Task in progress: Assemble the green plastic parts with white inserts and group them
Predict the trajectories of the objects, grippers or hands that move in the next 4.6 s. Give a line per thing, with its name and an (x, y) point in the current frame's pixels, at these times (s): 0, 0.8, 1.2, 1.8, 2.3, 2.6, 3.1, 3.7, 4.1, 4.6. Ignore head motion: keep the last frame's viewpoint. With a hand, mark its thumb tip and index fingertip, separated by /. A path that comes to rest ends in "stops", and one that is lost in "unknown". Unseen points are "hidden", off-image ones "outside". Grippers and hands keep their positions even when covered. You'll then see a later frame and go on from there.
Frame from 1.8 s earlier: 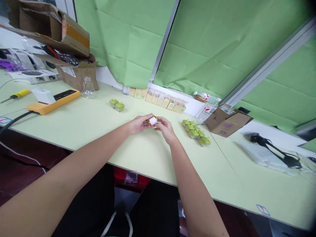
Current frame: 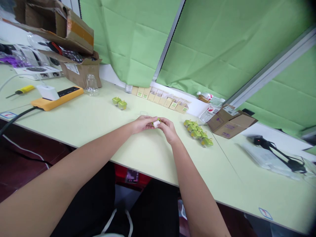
green plastic lid with white insert: (157, 123) (156, 122) (155, 127) (163, 119) (165, 118) (163, 120) (157, 124) stops
small clear plastic cup: hidden hidden hidden hidden hidden (148, 120) (155, 128) stops
left hand: (158, 118)/(159, 121) (158, 117)/(158, 120) (160, 121)/(156, 122) (160, 122)/(158, 120) (148, 107)/(147, 110) (148, 124)/(149, 115) (155, 132)/(158, 124) (155, 132)/(159, 124) (156, 133)/(159, 123) (158, 132)/(159, 119)
right hand: (158, 124)/(155, 120) (159, 123)/(157, 119) (158, 121)/(157, 122) (166, 117)/(165, 117) (170, 115)/(170, 115) (167, 116)/(168, 116) (160, 119)/(160, 118) (158, 121)/(156, 120) (157, 123)/(156, 122) (157, 123)/(158, 124)

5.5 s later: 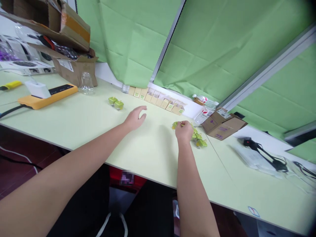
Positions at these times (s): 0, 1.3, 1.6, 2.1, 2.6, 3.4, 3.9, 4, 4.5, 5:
green plastic lid with white insert: (175, 126) (195, 141) stops
small clear plastic cup: (174, 129) (194, 145) stops
green plastic lid: (118, 104) (118, 104) (116, 104) (157, 128) (165, 124) (158, 132) (157, 131) stops
small clear plastic cup: (118, 108) (118, 108) (131, 116) (155, 132) (153, 127) (141, 119) stops
white plastic insert: hidden hidden hidden hidden (163, 127) (157, 135) stops
left hand: (145, 114)/(148, 109) (140, 113)/(142, 110) (128, 108)/(125, 102) (155, 132)/(162, 125) (154, 132)/(156, 121) (154, 136)/(165, 130) (155, 136)/(164, 131) (155, 136)/(164, 131) (156, 135)/(165, 125) (157, 134)/(167, 130)
right hand: (180, 122)/(179, 123) (172, 127)/(171, 128) (167, 128)/(166, 130) (159, 125)/(157, 124) (168, 121)/(168, 123) (156, 131)/(155, 129) (155, 131)/(155, 133) (155, 131)/(155, 132) (158, 131)/(158, 134) (156, 131)/(159, 134)

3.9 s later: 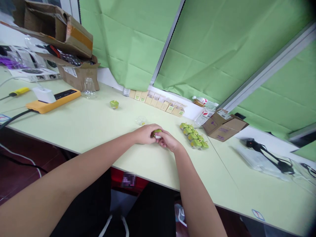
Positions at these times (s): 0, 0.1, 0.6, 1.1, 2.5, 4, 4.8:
green plastic lid: (157, 133) (156, 132) (157, 132) (157, 131) (150, 125) (149, 124) (155, 132)
white plastic insert: (157, 136) (157, 136) (159, 136) (159, 136) (164, 128) (162, 130) hidden
left hand: (155, 138)/(164, 133) (154, 138)/(164, 133) (156, 137)/(165, 126) (157, 136)/(166, 132) (147, 126)/(154, 124) (147, 125)/(154, 124) (153, 133)/(163, 119)
right hand: (155, 133)/(155, 135) (155, 133)/(155, 134) (158, 133)/(158, 136) (156, 133)/(159, 136) (160, 129)/(163, 126) (161, 132)/(161, 126) (156, 127)/(154, 127)

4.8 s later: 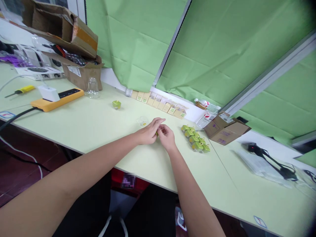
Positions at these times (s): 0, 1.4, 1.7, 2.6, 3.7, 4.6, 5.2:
left hand: (154, 135)/(166, 120) (155, 129)/(153, 123) (155, 129)/(153, 124) (154, 130)/(154, 127) (153, 129)/(156, 129) (158, 126)/(158, 125) (155, 141)/(158, 131)
right hand: (158, 128)/(156, 128) (159, 128)/(160, 127) (160, 126)/(158, 127) (157, 128)/(158, 126) (158, 132)/(156, 131) (157, 129)/(157, 128) (168, 125)/(170, 128)

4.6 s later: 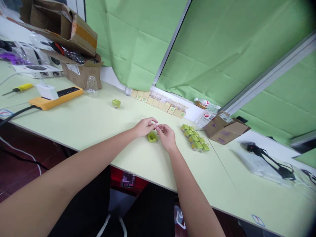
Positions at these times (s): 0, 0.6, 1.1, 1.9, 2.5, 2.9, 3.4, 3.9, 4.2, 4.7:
green plastic lid: (153, 137) (152, 133) (152, 132) (154, 130) stops
left hand: (157, 126)/(158, 124) (154, 140)/(158, 130) (154, 138)/(157, 130) (155, 135)/(158, 132) (154, 135)/(162, 131) (154, 133)/(162, 130) (154, 133)/(161, 130) (155, 133)/(161, 129) stops
right hand: (157, 128)/(157, 127) (168, 124)/(169, 127) (166, 124)/(166, 125) (157, 130)/(156, 131) (158, 132)/(155, 133) (158, 132)/(157, 134) (158, 131)/(155, 134) (157, 129)/(155, 130) stops

